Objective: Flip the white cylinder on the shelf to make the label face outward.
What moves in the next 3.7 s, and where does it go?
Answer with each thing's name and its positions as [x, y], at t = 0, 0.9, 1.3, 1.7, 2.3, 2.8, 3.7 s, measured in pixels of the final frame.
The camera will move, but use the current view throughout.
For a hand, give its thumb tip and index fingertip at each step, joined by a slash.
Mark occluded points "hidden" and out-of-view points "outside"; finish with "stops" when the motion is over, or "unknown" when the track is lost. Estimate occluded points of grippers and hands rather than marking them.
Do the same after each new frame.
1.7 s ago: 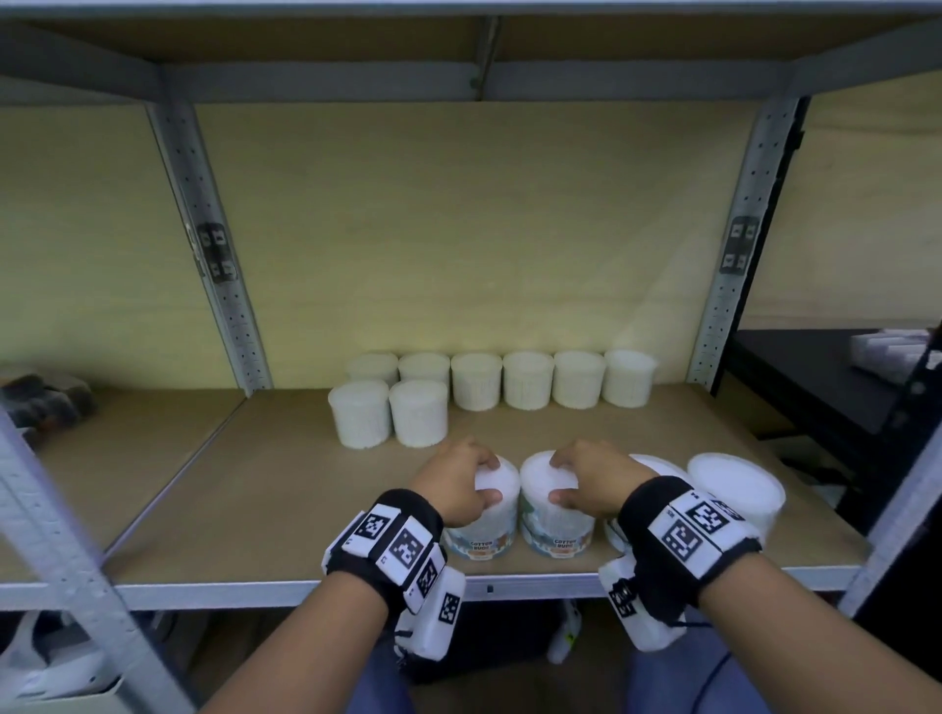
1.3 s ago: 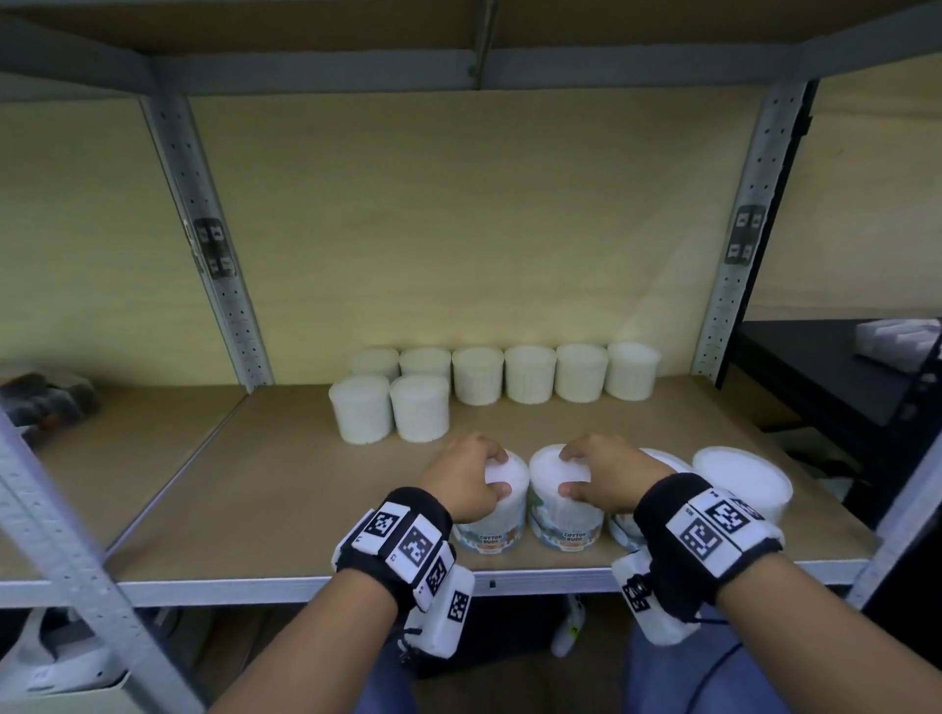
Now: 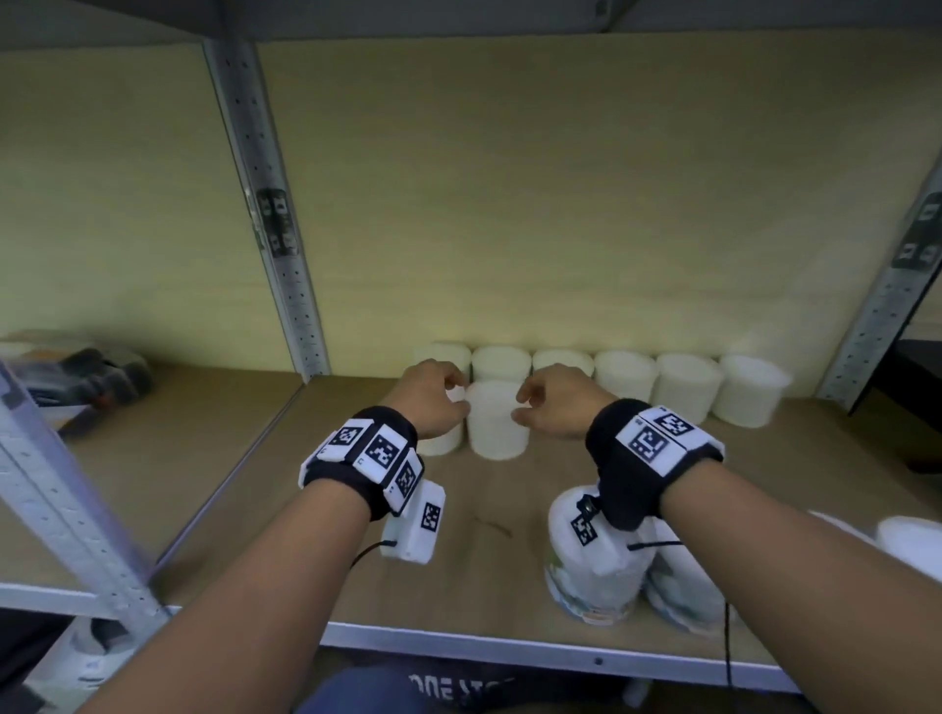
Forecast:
left hand: [470, 401]/[465, 382] [452, 393]/[440, 375] stops
right hand: [510, 412]/[519, 400] [485, 406]/[510, 381] [502, 409]/[503, 380] [483, 389]/[495, 368] [502, 412]/[486, 380] [480, 406]/[499, 376] [476, 400]/[495, 376]

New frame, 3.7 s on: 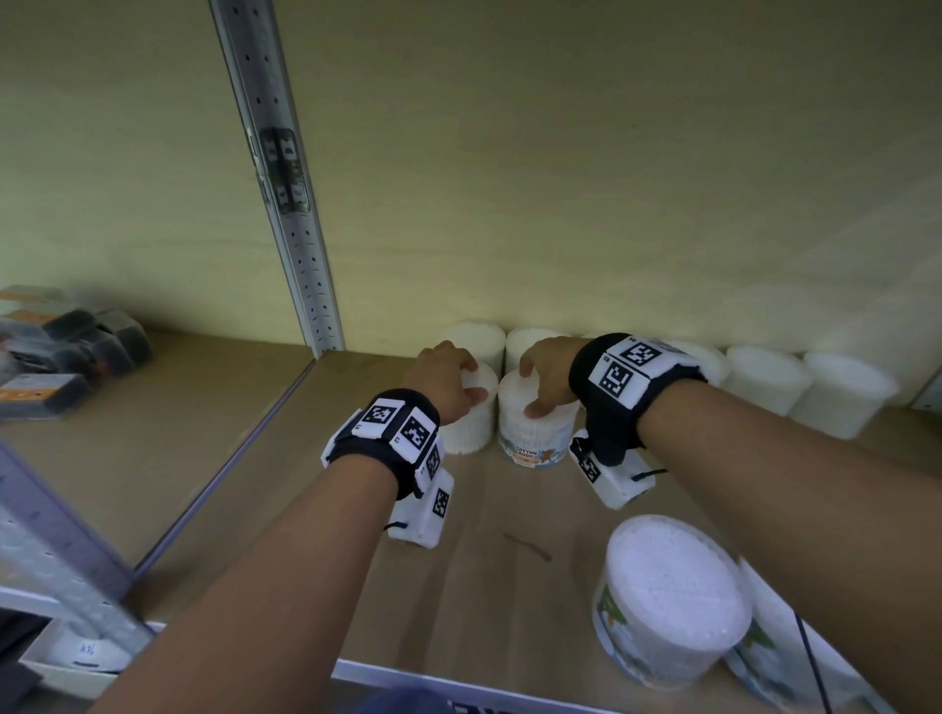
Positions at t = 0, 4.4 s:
white cylindrical tub with label: [469, 415] [457, 446]
white cylindrical tub with label: [536, 423] [527, 450]
left hand: [483, 389]/[470, 365] [466, 419]/[472, 381]
right hand: [514, 395]/[535, 366] [534, 433]/[523, 392]

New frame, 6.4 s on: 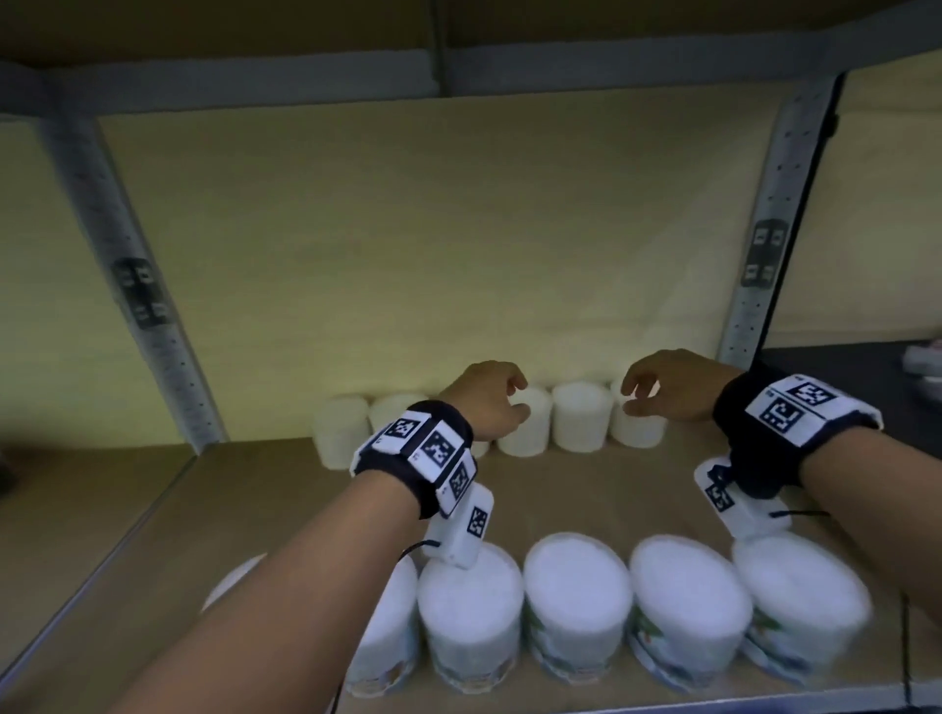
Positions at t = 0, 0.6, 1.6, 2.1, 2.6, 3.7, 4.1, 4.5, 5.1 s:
left hand: [529, 404]/[525, 383] [594, 394]/[585, 395] [601, 400]/[583, 384] stops
right hand: [619, 407]/[622, 395] [639, 391]/[648, 378] [655, 394]/[635, 378] [631, 396]/[642, 376] [636, 387]/[634, 371] [627, 394]/[641, 376] [648, 399]/[631, 379] [624, 394]/[640, 374] [639, 402]/[628, 377]

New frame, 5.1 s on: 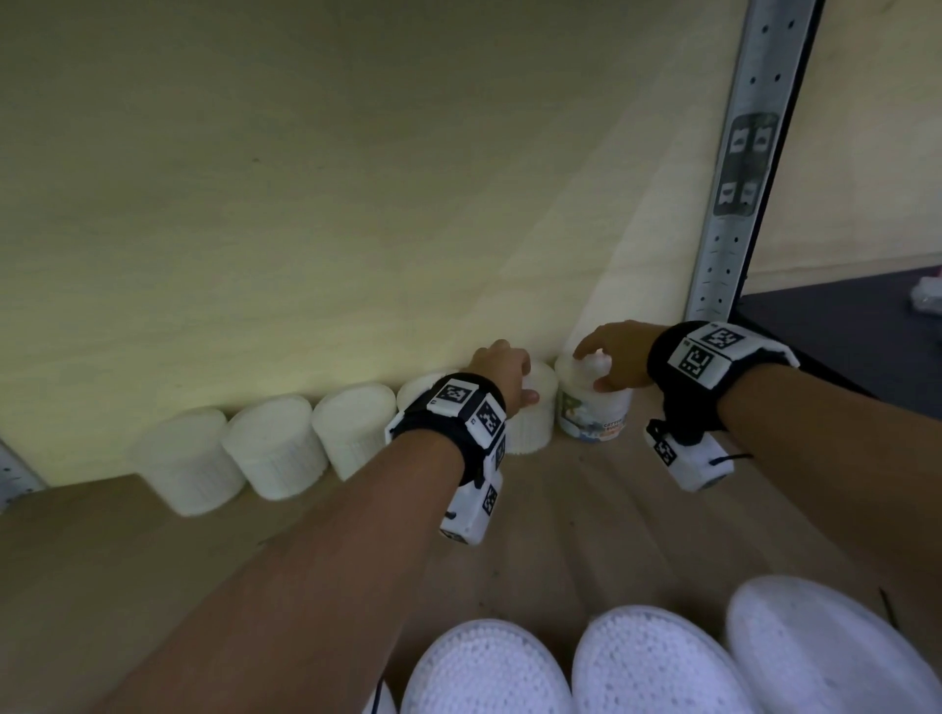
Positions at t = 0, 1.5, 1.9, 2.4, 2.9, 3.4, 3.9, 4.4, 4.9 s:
white cylindrical tub with label: [530, 411] [524, 412] [527, 415] [526, 413] [526, 413] [525, 414] [553, 476] [590, 551] [616, 555]
white cylindrical tub with label: [592, 399] [596, 399] [596, 399] [596, 399] [597, 399] [599, 403] [638, 461] [674, 522] [728, 564]
left hand: [536, 390]/[521, 368] [523, 387]/[525, 359] [540, 370]/[519, 350] [534, 388]/[529, 360] [549, 387]/[520, 367] [541, 393]/[530, 361] [570, 459]/[555, 424] [610, 550]/[598, 481] [635, 581]/[612, 507]
right hand: [589, 383]/[575, 349] [591, 382]/[577, 351] [591, 382]/[577, 350] [589, 384]/[577, 352] [590, 383]/[579, 350] [589, 385]/[580, 352] [619, 439]/[620, 396] [656, 517]/[653, 444] [700, 555]/[678, 473]

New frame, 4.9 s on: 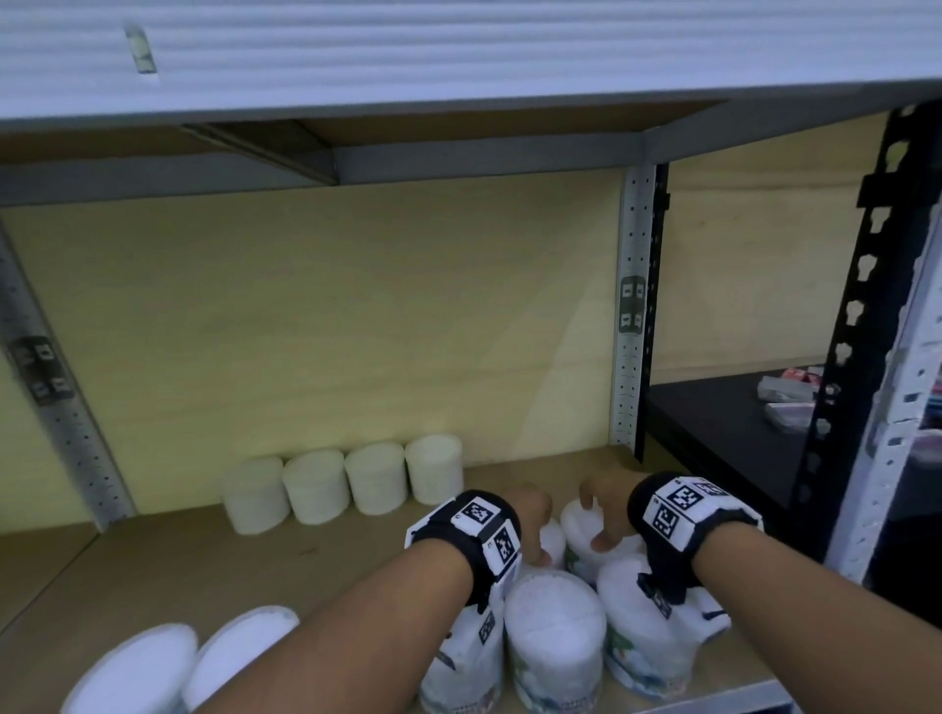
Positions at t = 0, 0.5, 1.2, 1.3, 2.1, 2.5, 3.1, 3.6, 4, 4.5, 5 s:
white cylindrical tub with label: [542, 546] [508, 552] stops
white cylindrical tub with label: [596, 539] [567, 550] stops
left hand: [546, 552]/[539, 514] [446, 483]/[446, 454] [382, 458]/[374, 441] [387, 459]/[379, 443] stops
right hand: [590, 543]/[586, 498] [518, 475]/[519, 463] [423, 453]/[436, 436] [421, 455]/[436, 437] [425, 449]/[425, 430] [417, 452]/[434, 429] [415, 454]/[429, 430] [428, 452]/[420, 432] [417, 454]/[435, 436] [418, 457]/[427, 429] [420, 456]/[427, 431]

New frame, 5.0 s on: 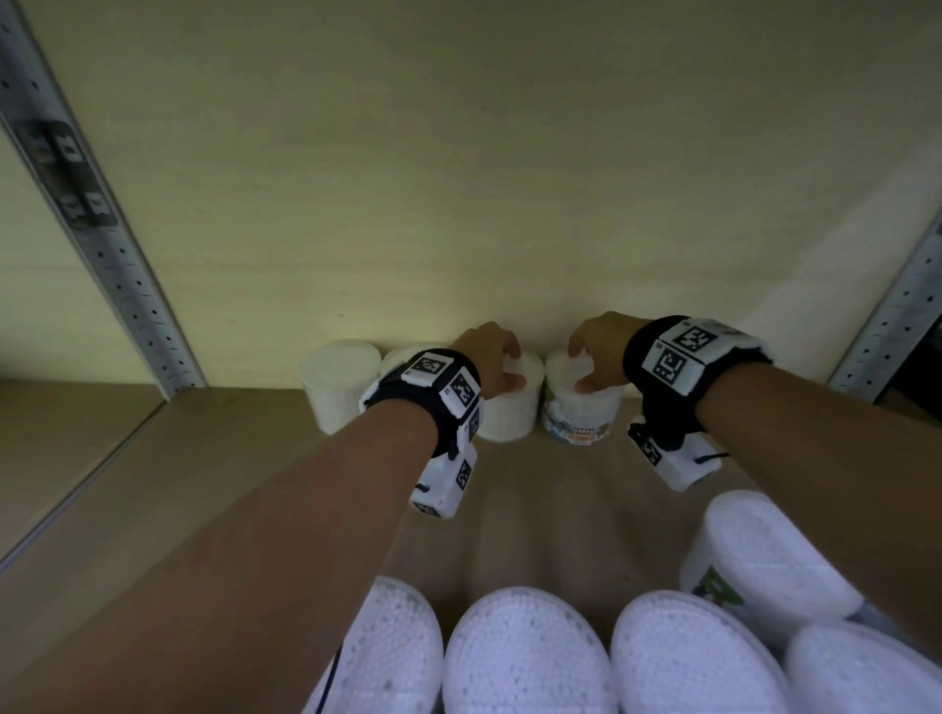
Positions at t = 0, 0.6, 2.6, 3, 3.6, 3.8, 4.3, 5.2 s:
white cylindrical tub with label: [509, 399] [509, 398] [514, 400] [510, 400] [514, 472] [517, 508] [533, 536] [514, 538]
white cylindrical tub with label: [581, 399] [581, 402] [582, 400] [581, 401] [600, 475] [597, 498] [636, 546] [633, 550]
left hand: [522, 377]/[512, 351] [514, 352]/[521, 326] [534, 374]/[504, 352] [523, 382]/[517, 349] [533, 446]/[533, 401] [538, 488]/[539, 428] [541, 551]/[536, 477] [464, 472]/[465, 420]
right hand: [570, 378]/[574, 342] [559, 373]/[580, 349] [568, 373]/[584, 352] [571, 389]/[577, 354] [580, 461]/[586, 416] [571, 488]/[575, 423] [626, 547]/[621, 468] [567, 482]/[601, 485]

